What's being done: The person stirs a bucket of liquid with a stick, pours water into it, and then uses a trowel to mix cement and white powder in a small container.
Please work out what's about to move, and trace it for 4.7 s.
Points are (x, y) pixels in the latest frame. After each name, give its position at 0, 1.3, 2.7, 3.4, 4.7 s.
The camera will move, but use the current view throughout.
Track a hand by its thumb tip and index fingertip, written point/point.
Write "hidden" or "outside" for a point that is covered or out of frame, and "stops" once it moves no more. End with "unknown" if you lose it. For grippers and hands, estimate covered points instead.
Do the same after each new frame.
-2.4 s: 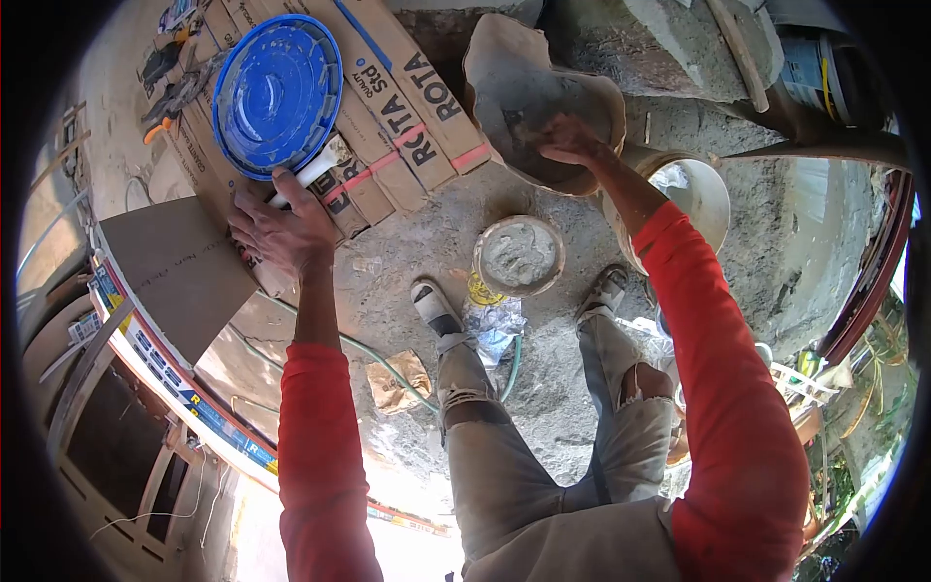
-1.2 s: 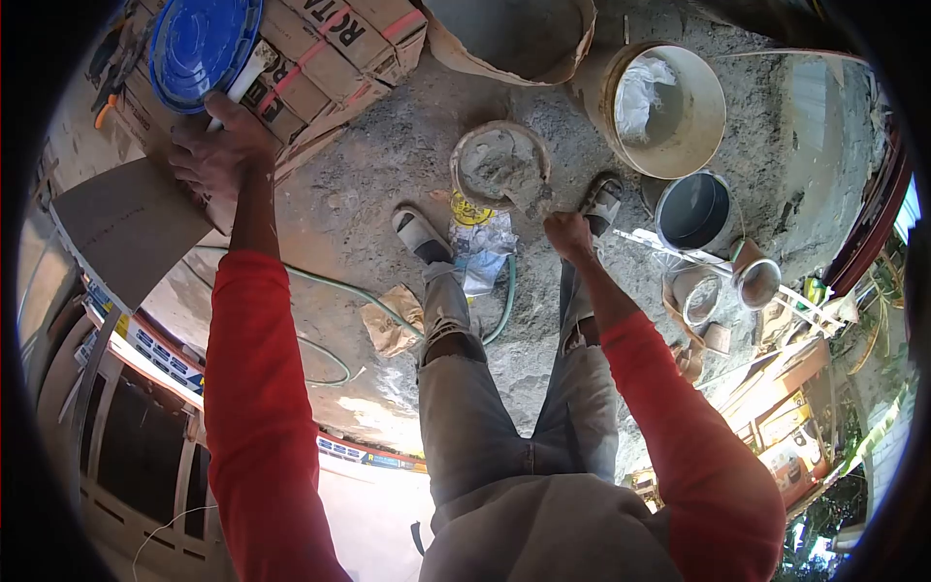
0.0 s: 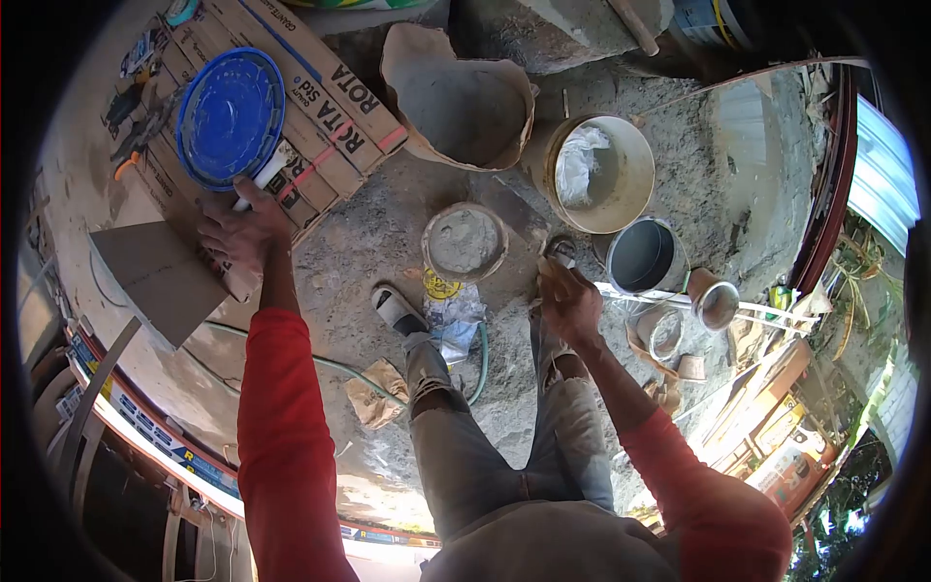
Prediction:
metal trowel with wooden handle: (529, 242) (472, 135) stops
crumpled white plastic bag: (579, 163) (579, 163) (543, 278) (488, 302) (586, 222)
right hand: (549, 279)/(550, 264) (604, 278)/(597, 290) (550, 296)/(541, 283) (478, 312)/(478, 306) (578, 225)/(577, 217)

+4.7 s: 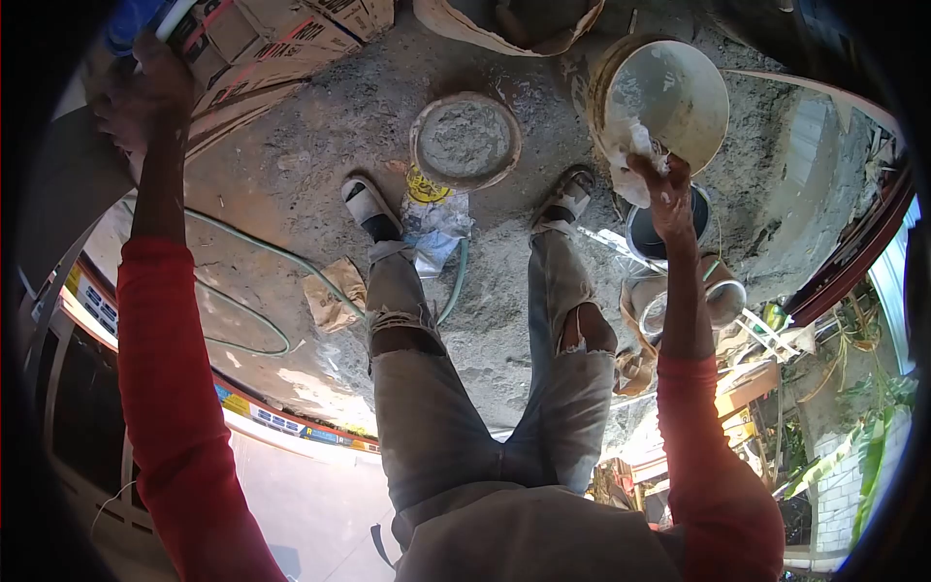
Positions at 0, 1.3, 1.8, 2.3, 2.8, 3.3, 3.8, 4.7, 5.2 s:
metal trowel with wooden handle: (508, 22) (508, 22) (508, 22) (508, 22) (508, 22) (508, 22) outside outside (553, 23)
crumpled white plastic bag: (634, 160) (555, 190) (641, 94) stops
right hand: (632, 160)/(631, 149) (537, 209)/(541, 201) (679, 169)/(689, 150) (592, 319)/(602, 327) (552, 279)/(553, 283) (572, 34)/(561, 27) (501, 6)/outside outside (621, 80)/(629, 64)

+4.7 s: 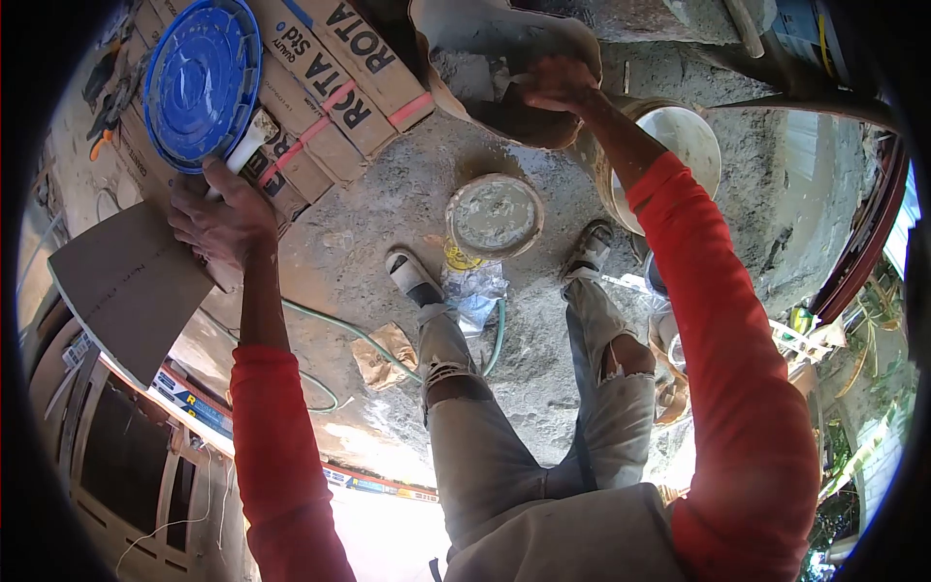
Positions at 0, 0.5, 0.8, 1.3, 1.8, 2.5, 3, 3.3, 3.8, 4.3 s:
metal trowel with wooden handle: (492, 79) (559, 123) (549, 238) (528, 243) (518, 235) (517, 227) (557, 92) (521, 73) stops
right hand: (523, 94)/(535, 77) (618, 182)/(624, 162) (592, 285)/(599, 276) (552, 277)/(563, 274) (541, 265)/(551, 259) (546, 272)/(546, 259) (591, 173)/(598, 149) (598, 191)/(606, 177) (490, 304)/(494, 288) (492, 262)/(499, 265)

